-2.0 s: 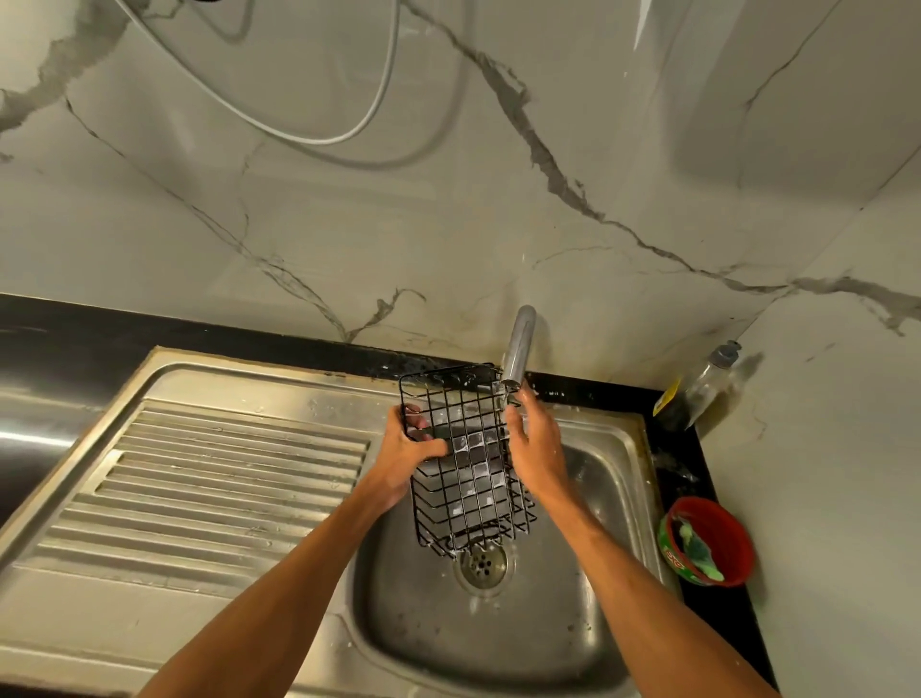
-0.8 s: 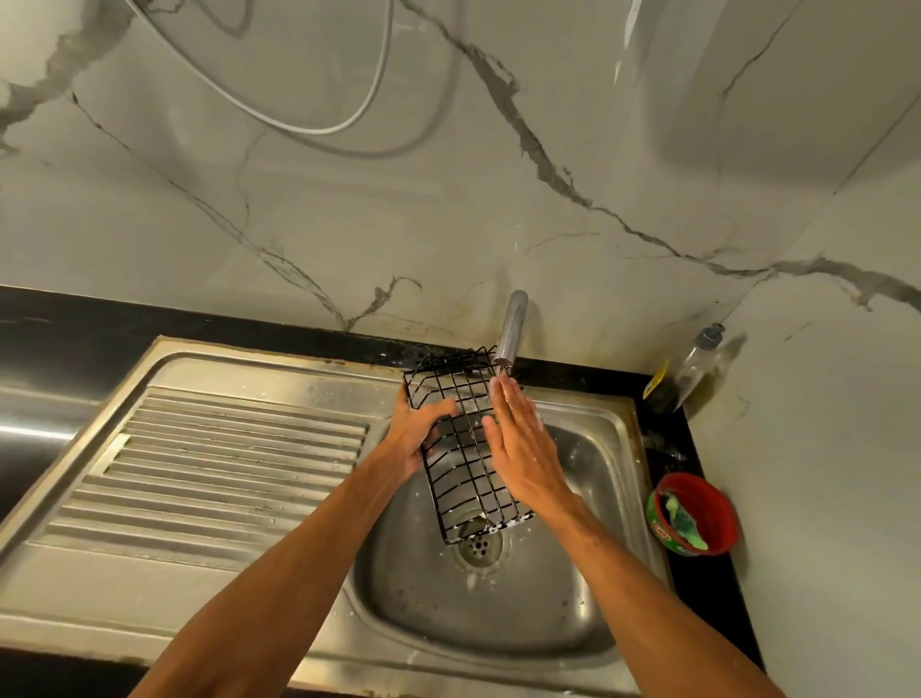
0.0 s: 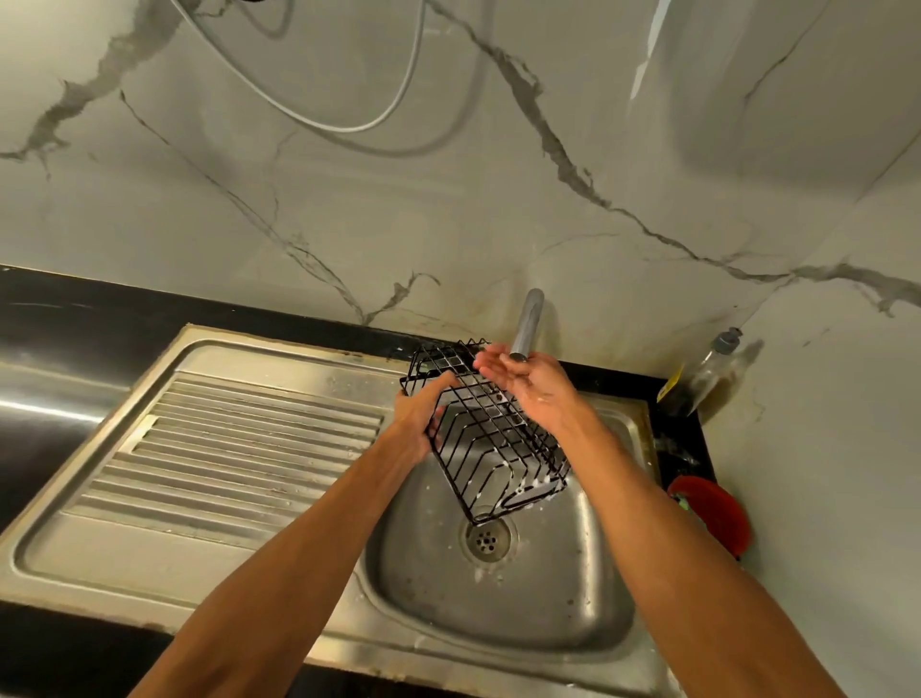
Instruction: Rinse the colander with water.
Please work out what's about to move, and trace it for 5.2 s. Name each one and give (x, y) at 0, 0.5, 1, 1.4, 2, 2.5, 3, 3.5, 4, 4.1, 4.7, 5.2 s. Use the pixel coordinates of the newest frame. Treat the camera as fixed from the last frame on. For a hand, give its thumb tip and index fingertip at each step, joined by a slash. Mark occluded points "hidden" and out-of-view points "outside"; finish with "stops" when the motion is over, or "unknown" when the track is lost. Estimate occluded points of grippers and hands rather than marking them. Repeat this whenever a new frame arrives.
black wire basket: (482, 432) (483, 429) (472, 421) (488, 441) (496, 449) (493, 443) (481, 465) (468, 472) (506, 441) (513, 442) (510, 432) (540, 444)
left hand: (456, 372)/(438, 399) (461, 377)/(437, 399) (459, 366)/(420, 386) (454, 394)/(440, 398) (486, 409)/(433, 371) (486, 397)/(429, 365) (484, 413)/(459, 373) (485, 415)/(486, 378) (512, 410)/(506, 384) (488, 428)/(483, 395) (503, 436)/(493, 371) (528, 441)/(522, 378)
right hand: (504, 367)/(489, 357) (509, 374)/(502, 371) (485, 388)/(479, 361) (526, 385)/(523, 377) (500, 394)/(523, 358) (500, 379)/(513, 345) (519, 396)/(533, 360) (511, 392)/(523, 349) (556, 384)/(560, 378) (574, 392)/(584, 386) (513, 393)/(522, 368) (520, 389)/(518, 394)

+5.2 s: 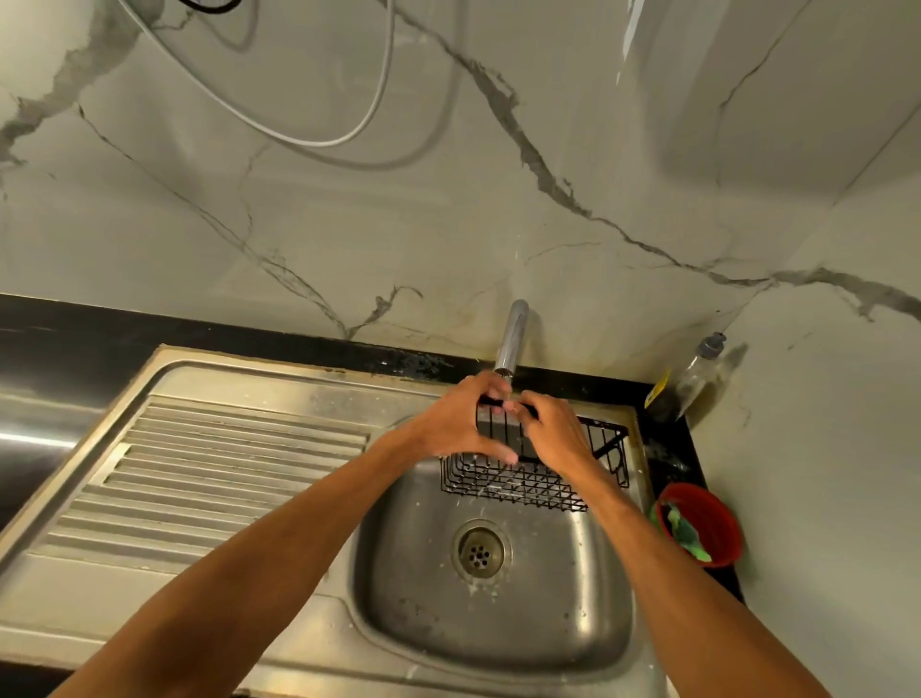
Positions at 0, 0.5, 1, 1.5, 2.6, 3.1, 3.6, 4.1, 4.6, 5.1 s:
black wire basket: (530, 459) (506, 462) (506, 453) (481, 448) (489, 439) stops
left hand: (517, 458)/(508, 392) (512, 403)/(519, 408) (482, 407)/(485, 401) (478, 377)/(480, 363) (471, 369)/(472, 355) (476, 369)/(476, 357) (470, 374)/(472, 361) (457, 378)/(454, 363) (483, 387)/(481, 399) (456, 388)/(459, 394)
right hand: (507, 403)/(505, 408) (510, 379)/(505, 403) (536, 378)/(545, 409) (469, 410)/(483, 373) (514, 395)/(529, 371) (503, 411)/(514, 375) (511, 405)/(524, 376) (534, 381)/(534, 370) (535, 372)/(530, 371) (495, 418)/(519, 382)

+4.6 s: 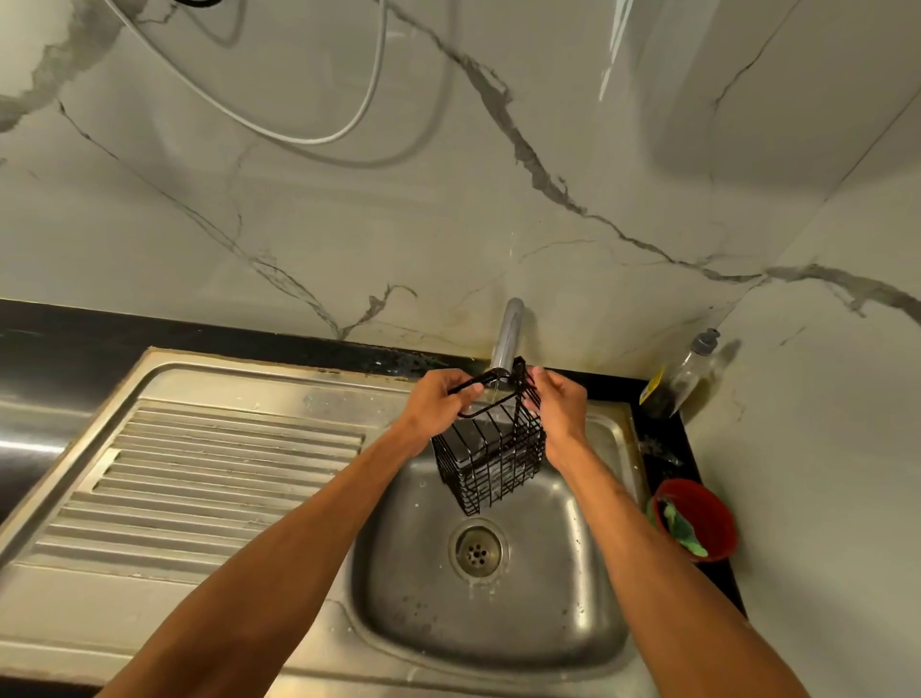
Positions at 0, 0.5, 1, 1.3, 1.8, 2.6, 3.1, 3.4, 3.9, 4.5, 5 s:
black wire basket: (491, 439) (487, 442) (489, 443) (492, 443) (495, 452) (498, 450) (492, 420) (488, 418) (483, 415) (466, 435) (460, 434)
left hand: (479, 387)/(477, 399) (451, 388)/(454, 393) (434, 400)/(436, 405) (437, 402)/(440, 405) (429, 408)/(431, 415) (435, 412)/(439, 428) (422, 395)/(419, 418) (413, 398)/(411, 420) (408, 403)/(406, 427) (380, 421)/(400, 440) (421, 414)/(402, 424)
right hand: (531, 371)/(526, 370) (492, 418)/(515, 381) (491, 403)/(511, 374) (493, 393)/(516, 369) (521, 393)/(523, 377) (455, 452)/(473, 407) (489, 421)/(497, 386) (466, 452)/(469, 407) (484, 448)/(487, 416) (551, 390)/(536, 407) (514, 391)/(533, 399)

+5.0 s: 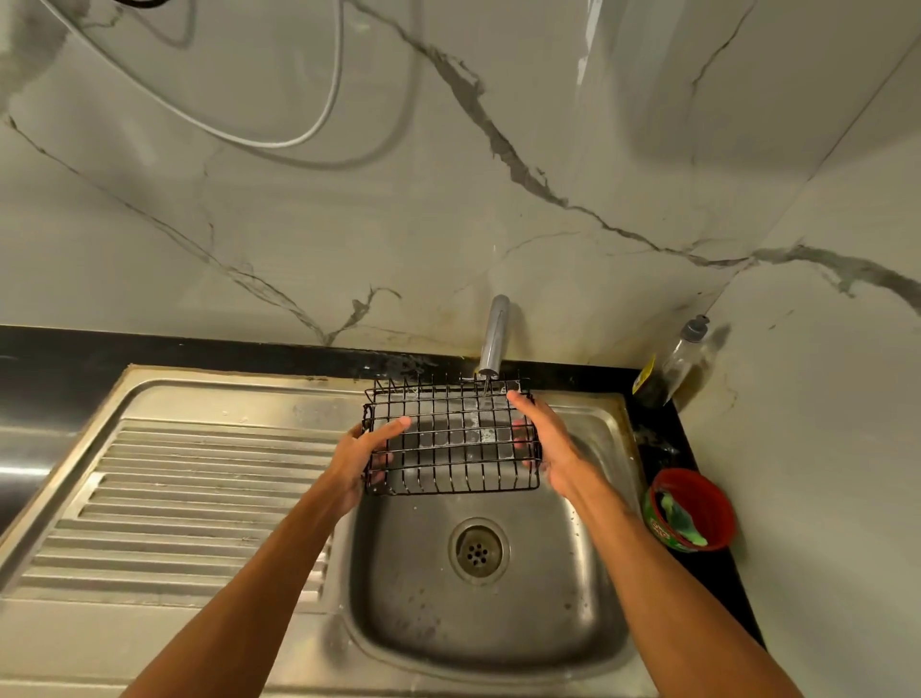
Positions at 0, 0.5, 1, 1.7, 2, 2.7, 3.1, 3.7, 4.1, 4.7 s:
black wire basket: (452, 438) (453, 442) (471, 438) (470, 439) (460, 447) (433, 437) (434, 437) (438, 465) (446, 446) (455, 436)
left hand: (410, 420)/(393, 430) (412, 411)/(366, 405) (502, 420)/(490, 387) (457, 437)/(483, 394) (447, 440)/(474, 409) (424, 443)/(450, 411) (412, 432)/(442, 400) (413, 443)/(431, 414) (459, 426)/(468, 402) (463, 426)/(460, 382)
right hand: (503, 391)/(525, 397) (506, 395)/(512, 409) (526, 395)/(542, 407) (521, 380)/(533, 400) (500, 399)/(497, 377) (475, 406)/(472, 383) (494, 370)/(483, 365) (485, 395)/(475, 377) (490, 401)/(487, 388) (479, 409)/(465, 396)

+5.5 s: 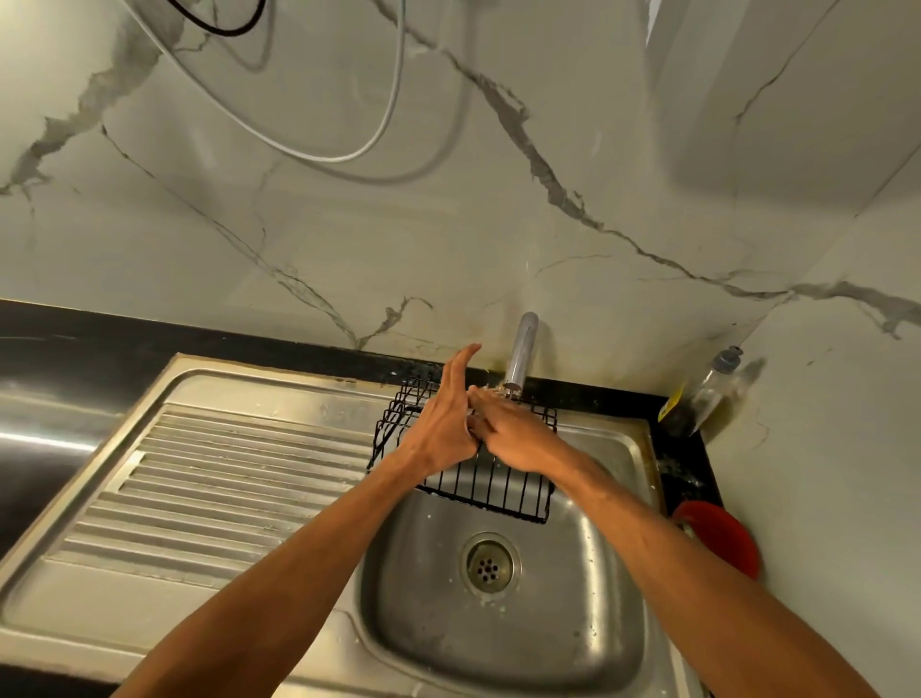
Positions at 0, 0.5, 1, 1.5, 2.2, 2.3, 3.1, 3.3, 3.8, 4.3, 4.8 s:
black wire basket: (466, 453) (460, 446) (447, 434) (454, 450) (455, 445) (454, 446) (457, 471) (445, 494) (449, 486) (446, 470) (445, 467)
left hand: (465, 436)/(478, 345) (460, 432)/(470, 338) (447, 422)/(464, 325) (455, 429)/(467, 326) (451, 427)/(464, 326) (458, 427)/(464, 326) (456, 430)/(466, 411) (462, 459)/(463, 448) (469, 425)/(463, 436) (451, 405)/(452, 419) (450, 406)/(448, 419)
right hand: (473, 418)/(468, 391) (478, 428)/(466, 407) (487, 419)/(480, 395) (475, 412)/(475, 387) (487, 411)/(482, 382) (472, 429)/(461, 395) (515, 409)/(513, 382) (495, 417)/(510, 385) (487, 417)/(495, 385) (477, 416)/(482, 382) (483, 423)/(477, 390)

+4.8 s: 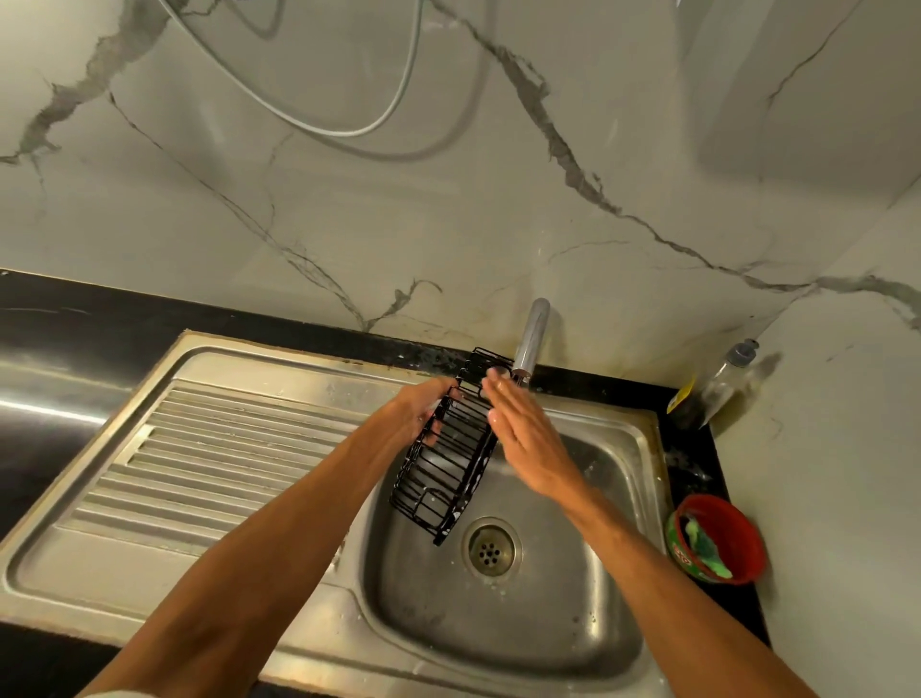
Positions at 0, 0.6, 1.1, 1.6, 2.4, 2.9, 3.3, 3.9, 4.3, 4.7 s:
black wire basket: (450, 452) (461, 447) (467, 434) (452, 396) (447, 430) (433, 424) (455, 428) (516, 461) (503, 452) (482, 464)
left hand: (457, 391)/(454, 403) (453, 396)/(456, 409) (464, 420)/(436, 405) (458, 409)/(420, 418) (458, 440)/(435, 452) (449, 444)/(421, 447) (455, 445)/(461, 443) (446, 463)/(437, 469) (499, 416)/(485, 415) (485, 397)/(488, 419)
right hand: (490, 409)/(485, 376) (499, 405)/(502, 370) (509, 418)/(508, 383) (476, 412)/(486, 375) (473, 419)/(484, 380) (504, 402)/(525, 366) (537, 385)/(517, 393) (515, 399)/(512, 422) (503, 389)/(501, 403) (521, 421)/(535, 388)

